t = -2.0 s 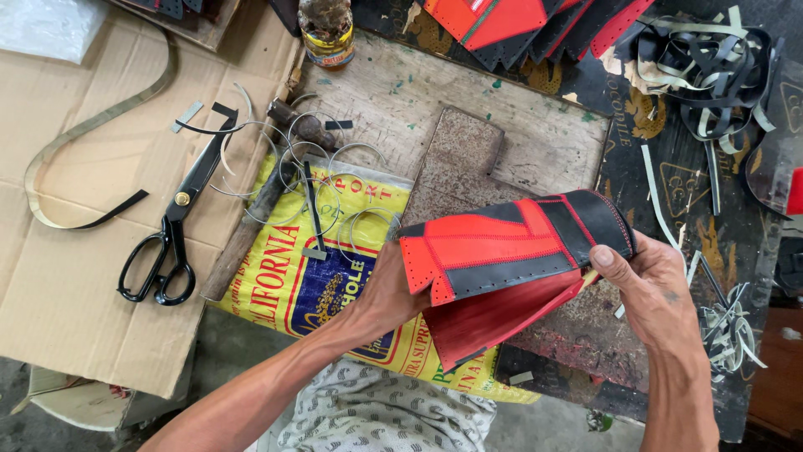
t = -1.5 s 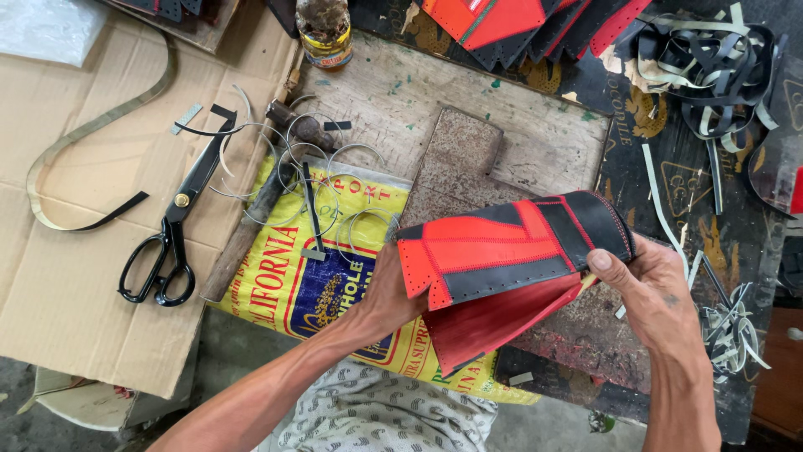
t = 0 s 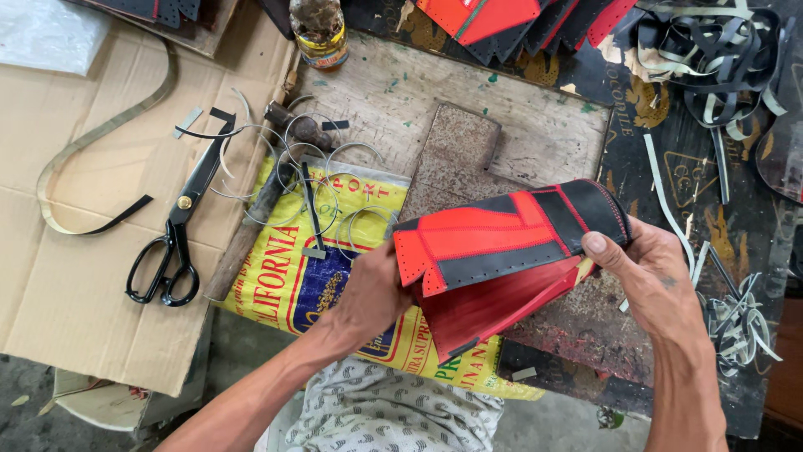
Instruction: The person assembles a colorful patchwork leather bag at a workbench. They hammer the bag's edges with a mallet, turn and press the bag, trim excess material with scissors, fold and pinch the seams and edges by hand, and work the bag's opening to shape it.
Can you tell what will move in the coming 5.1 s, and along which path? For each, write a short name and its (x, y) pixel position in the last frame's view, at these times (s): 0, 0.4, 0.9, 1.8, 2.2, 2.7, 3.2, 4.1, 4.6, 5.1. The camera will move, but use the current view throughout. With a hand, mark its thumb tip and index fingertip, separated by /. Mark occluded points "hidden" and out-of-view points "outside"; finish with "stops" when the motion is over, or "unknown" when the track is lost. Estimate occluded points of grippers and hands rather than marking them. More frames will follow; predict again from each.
red and black patchwork leather bag: (504, 256) (502, 254) (498, 252) (500, 260) (503, 254) (507, 250) (495, 238) (480, 290) (603, 256) (580, 245)
thin curled grey strip: hidden hidden hidden hidden hidden hidden hidden hidden (439, 244) (433, 292)
left hand: (413, 286)/(424, 254) (412, 300)/(438, 277) (419, 299)/(432, 289) (492, 269)/(513, 242) (444, 304)/(463, 296) (411, 301)/(422, 281) (396, 287)/(409, 273) (538, 177)/(565, 138) (368, 217)/(385, 192) (414, 290)/(444, 216)
right hand: (589, 240)/(581, 232) (585, 236)/(575, 229) (579, 237)/(569, 228) (580, 243)/(570, 236) (586, 237)/(576, 232) (588, 234)/(580, 229) (578, 214)/(590, 238) (589, 179)/(573, 177) (764, 164)/(734, 171) (740, 153)/(697, 158)

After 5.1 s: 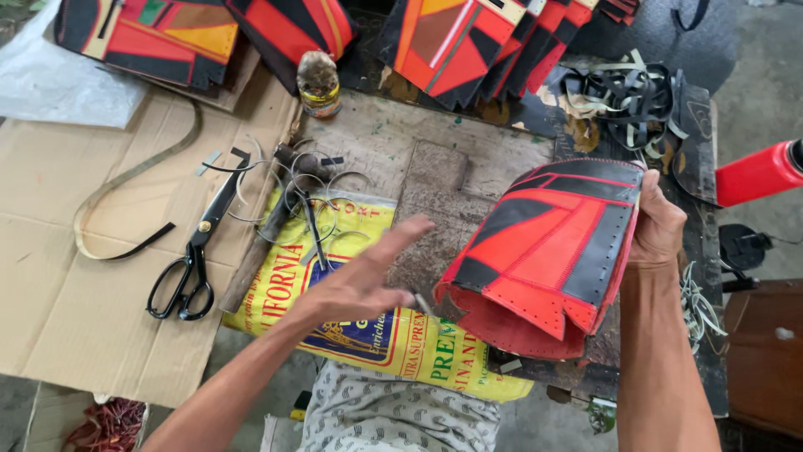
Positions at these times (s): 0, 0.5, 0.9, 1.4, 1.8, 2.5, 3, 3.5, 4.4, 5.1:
red and black patchwork leather bag: (546, 257) (561, 233) (528, 200) (489, 253) (503, 242) (505, 256) (472, 236) (473, 228) (471, 236) (488, 253)
thin curled grey strip: (422, 301) (411, 253) hidden hidden hidden hidden hidden hidden hidden hidden
left hand: (405, 299)/(426, 231) (409, 255)/(417, 244) (435, 193)/(417, 115) (396, 162)/(431, 168) (426, 223)/(430, 197) (438, 272)/(440, 260) (445, 293)/(437, 261) (451, 274)/(436, 241) (450, 237)/(454, 213) (450, 244)/(458, 222)
right hand: (655, 171)/(624, 177) (693, 188)/(666, 182) (590, 333)/(602, 293) (547, 297)/(558, 269) (573, 254)/(589, 221) (498, 303)/(528, 253) (474, 291)/(486, 246) (451, 315)/(473, 246) (493, 269)/(498, 220) (500, 274)/(506, 228)

